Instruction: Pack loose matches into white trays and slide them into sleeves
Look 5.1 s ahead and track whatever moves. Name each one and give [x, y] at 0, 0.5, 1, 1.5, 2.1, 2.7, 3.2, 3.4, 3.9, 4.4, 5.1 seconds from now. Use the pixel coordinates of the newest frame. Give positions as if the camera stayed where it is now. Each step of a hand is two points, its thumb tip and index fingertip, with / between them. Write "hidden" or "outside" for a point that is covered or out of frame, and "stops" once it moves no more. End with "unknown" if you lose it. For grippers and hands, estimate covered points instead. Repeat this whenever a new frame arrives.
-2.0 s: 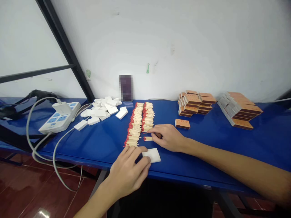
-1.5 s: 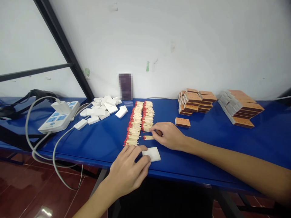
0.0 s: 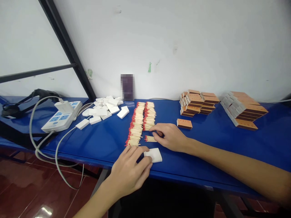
left hand: [148, 162]/[150, 162] [148, 162]/[151, 162] [148, 162]/[151, 162] [148, 163]/[151, 162] [148, 163]/[151, 162] [148, 163]/[150, 162] [148, 163]/[150, 161] [148, 163]/[151, 161] [148, 162]/[151, 162] [148, 162]/[150, 162] [149, 164]/[150, 156]
right hand: [155, 133]/[149, 133] [154, 134]/[149, 135] [155, 135]/[151, 138] [155, 135]/[155, 139] [152, 139]/[150, 137] [151, 138]/[151, 137] [152, 138]/[151, 137] [152, 137]/[151, 137] [153, 136]/[152, 138] [151, 142]/[153, 140] [157, 147]/[159, 145]

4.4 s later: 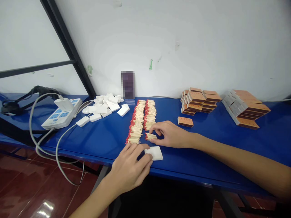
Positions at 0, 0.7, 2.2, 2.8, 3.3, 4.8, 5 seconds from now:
small bunch of red-tipped matches: [151, 137] [154, 141] [152, 151] [154, 154] [153, 157] [156, 162] [156, 162]
left hand: [148, 160]/[151, 159] [149, 162]/[150, 154] [146, 156]/[152, 146] [151, 158]/[151, 148] [152, 158]/[151, 153] [152, 164]/[155, 157] [152, 164]/[155, 157]
right hand: [152, 140]/[153, 138] [157, 145]/[159, 143] [163, 144]/[165, 144] [164, 154]/[166, 152] [160, 154]/[161, 160] [155, 135]/[157, 137] [155, 135]/[158, 137]

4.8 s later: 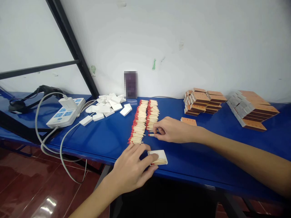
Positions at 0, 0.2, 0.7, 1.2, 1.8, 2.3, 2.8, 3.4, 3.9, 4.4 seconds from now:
right hand: [158, 136]/[160, 138] [158, 135]/[160, 138] [156, 133]/[160, 136] [156, 135]/[158, 137] [154, 137]/[158, 139] [156, 133]/[159, 136] [154, 129]/[156, 132] [157, 133]/[159, 135] [155, 129]/[157, 132] [156, 130]/[156, 133]

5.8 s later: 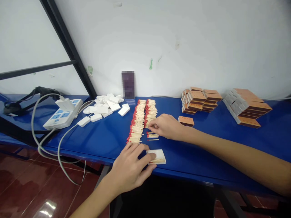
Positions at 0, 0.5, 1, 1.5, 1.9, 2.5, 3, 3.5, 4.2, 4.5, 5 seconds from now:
small bunch of red-tipped matches: [153, 136] [153, 136] [153, 136] [153, 138] [153, 141] [154, 140] [155, 142] [153, 158] [154, 156] stops
left hand: [153, 163]/[156, 156] [153, 163]/[155, 157] [153, 163]/[155, 157] [153, 164]/[156, 156] [153, 163]/[151, 159] [153, 163]/[150, 159] [153, 162]/[149, 158] [153, 163]/[150, 158] [153, 163]/[154, 150] [152, 161]/[153, 149] [150, 161]/[154, 153]
right hand: [151, 127]/[154, 131] [156, 129]/[159, 133] [155, 135]/[159, 138] [154, 141]/[156, 137] [155, 144]/[157, 141] [156, 144]/[158, 143] [159, 147]/[161, 145] [161, 160]/[159, 162] [160, 145]/[163, 145] [164, 158]/[165, 161] [157, 132]/[158, 132]

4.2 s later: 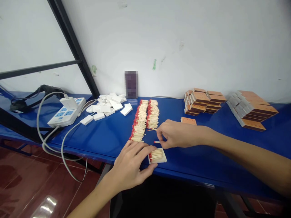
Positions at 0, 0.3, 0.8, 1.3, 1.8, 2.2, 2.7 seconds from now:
right hand: [163, 145]/[166, 145] [166, 158]/[167, 161] [160, 132]/[160, 132] [161, 134]/[163, 137] [157, 134]/[158, 136] stops

